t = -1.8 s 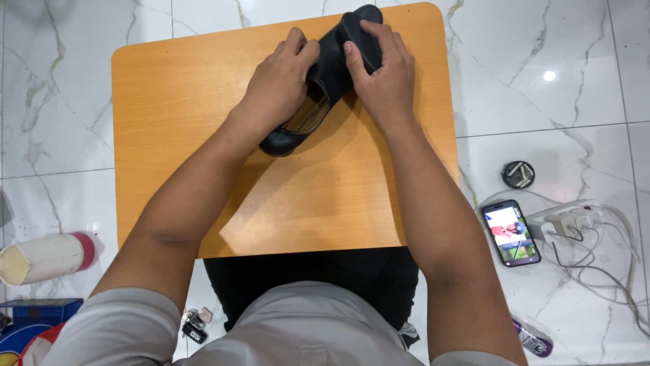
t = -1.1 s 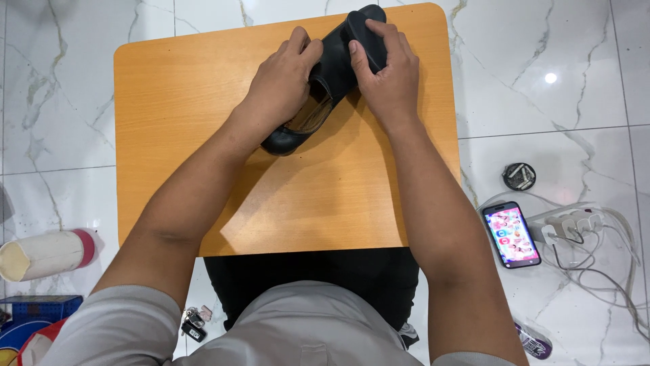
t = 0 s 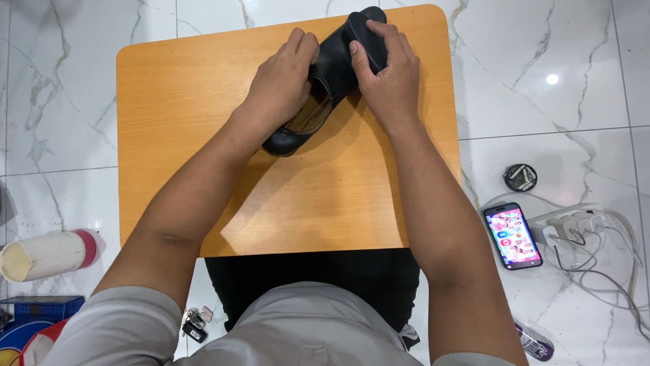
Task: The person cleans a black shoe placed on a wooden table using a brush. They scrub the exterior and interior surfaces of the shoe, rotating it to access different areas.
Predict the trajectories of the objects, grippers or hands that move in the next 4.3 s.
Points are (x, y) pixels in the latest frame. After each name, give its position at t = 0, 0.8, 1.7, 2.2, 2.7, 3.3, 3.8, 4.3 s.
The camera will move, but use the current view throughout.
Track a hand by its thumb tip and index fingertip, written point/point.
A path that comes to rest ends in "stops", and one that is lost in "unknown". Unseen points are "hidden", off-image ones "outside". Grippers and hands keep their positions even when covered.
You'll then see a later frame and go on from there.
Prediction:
black shoe brush: (369, 42) (368, 42) (367, 43) (352, 52) (353, 56) (362, 51) (355, 53) (366, 43)
left hand: (295, 75)/(309, 56) (295, 74)/(308, 57) (294, 73)/(308, 58) (294, 73)/(307, 57) (292, 75)/(307, 56) (298, 69)/(307, 46) (303, 75)/(327, 54) (305, 81)/(334, 38)
right hand: (356, 45)/(369, 26) (356, 44)/(369, 26) (355, 45)/(368, 27) (340, 59)/(350, 36) (340, 64)/(349, 41) (349, 58)/(360, 37) (348, 53)/(351, 38) (359, 44)/(361, 28)

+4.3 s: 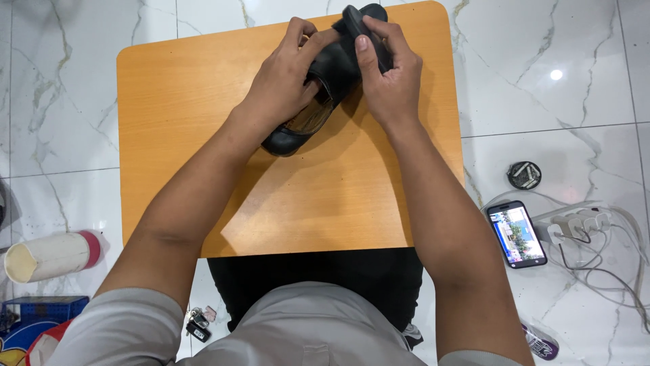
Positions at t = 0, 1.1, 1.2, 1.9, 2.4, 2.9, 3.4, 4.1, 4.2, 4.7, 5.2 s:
black shoe brush: (367, 39) (362, 46) (361, 45) (359, 48) (345, 63) (354, 55) (331, 76) (332, 77) (343, 66) (337, 72) (346, 62)
left hand: (306, 79)/(334, 35) (308, 84)/(330, 42) (310, 84)/(330, 42) (317, 88)/(336, 46) (323, 92)/(330, 49) (322, 92)/(335, 59) (321, 92)/(328, 53) (321, 97)/(327, 51) (319, 93)/(326, 67) (320, 97)/(324, 66) (313, 94)/(329, 62)
right hand: (359, 41)/(361, 24) (355, 46)/(359, 30) (356, 49)/(356, 29) (353, 55)/(357, 32) (335, 73)/(339, 42) (344, 62)/(350, 39) (319, 88)/(325, 57) (319, 91)/(323, 57) (333, 71)/(339, 48) (323, 85)/(328, 53) (332, 71)/(342, 44)

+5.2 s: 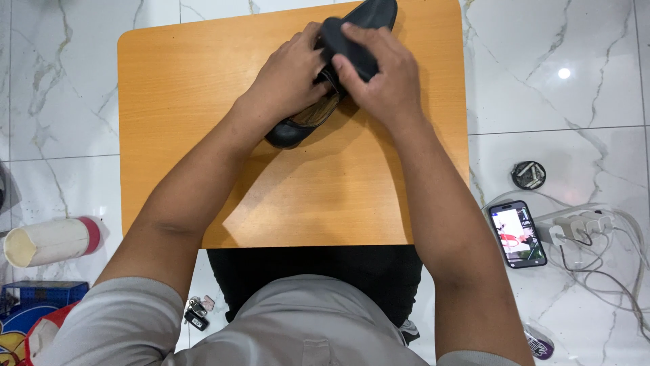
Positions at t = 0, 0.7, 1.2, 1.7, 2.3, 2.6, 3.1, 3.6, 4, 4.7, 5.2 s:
black shoe brush: (350, 49) (345, 41) (355, 34) (340, 49) (342, 50) (346, 48) (354, 44) (337, 57) (346, 49) (372, 28) (370, 24)
left hand: (317, 83)/(333, 48) (318, 81)/(322, 60) (316, 77)/(340, 45) (322, 79)/(322, 64) (322, 78)/(321, 64) (316, 82)/(317, 66) (317, 79)/(329, 60) (322, 78)/(331, 39) (317, 80)/(315, 69) (307, 69)/(318, 42) (306, 63)/(305, 37)
right hand: (337, 59)/(347, 29) (335, 49)/(347, 17) (345, 39)/(357, 14) (326, 59)/(338, 30) (325, 62)/(338, 26) (330, 58)/(345, 26) (341, 49)/(353, 26) (322, 73)/(329, 38) (330, 61)/(342, 28) (358, 35)/(373, 8) (354, 30)/(372, 2)

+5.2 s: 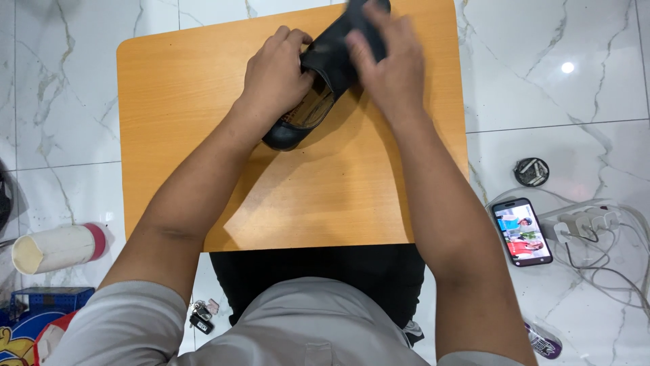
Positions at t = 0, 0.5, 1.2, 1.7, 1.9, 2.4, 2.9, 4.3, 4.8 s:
black leather shoe: (327, 71) (326, 72) (307, 88) (310, 81) (312, 78) (314, 68) (313, 75) (241, 80) (251, 66)
black shoe brush: (367, 30) (355, 48) (366, 34) (382, 29) (356, 51) (355, 52) (382, 30) (352, 41) (380, 24)
left hand: (304, 69)/(303, 43) (291, 67)/(302, 50) (275, 71)/(292, 49) (321, 115)/(263, 64) (314, 110)/(273, 78) (316, 89)/(281, 60) (274, 130)/(252, 107) (285, 117)/(262, 139) (321, 44)/(311, 62)
right hand: (350, 37)/(368, 10) (344, 60)/(349, 31) (356, 39)/(372, 14) (380, 33)/(396, 11) (350, 62)/(361, 36) (347, 60)/(360, 34) (375, 30)/(393, 16) (345, 41)/(358, 26) (377, 19)/(391, 9)

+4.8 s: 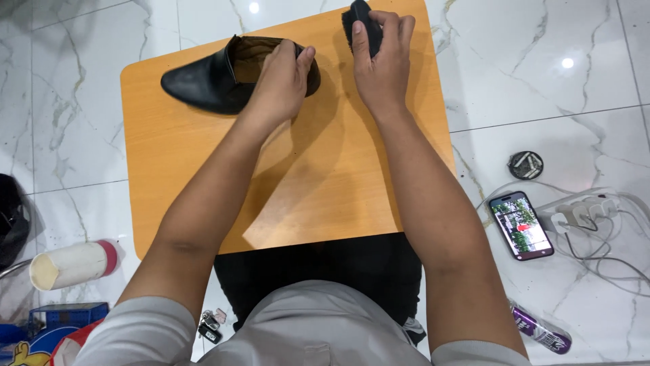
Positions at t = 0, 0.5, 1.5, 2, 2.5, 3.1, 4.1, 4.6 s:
black leather shoe: (240, 77) (258, 90) (257, 100) (253, 103) (258, 120) (255, 113) stops
black shoe brush: (363, 30) (337, 38) (329, 52) (320, 52) (327, 59) (329, 60) (320, 55) (327, 66)
left hand: (306, 53)/(298, 70) (318, 46)/(301, 75) (320, 101)/(315, 84) (312, 96)/(319, 87) (324, 94)/(315, 89) (328, 89)/(313, 86) (325, 89)/(310, 84) (327, 89)/(311, 81)
right hand: (358, 26)/(373, 15) (329, 38)/(342, 23) (330, 57)/(333, 28) (326, 55)/(326, 28) (332, 51)/(330, 35) (334, 52)/(335, 38) (331, 50)/(322, 31) (333, 56)/(330, 46)

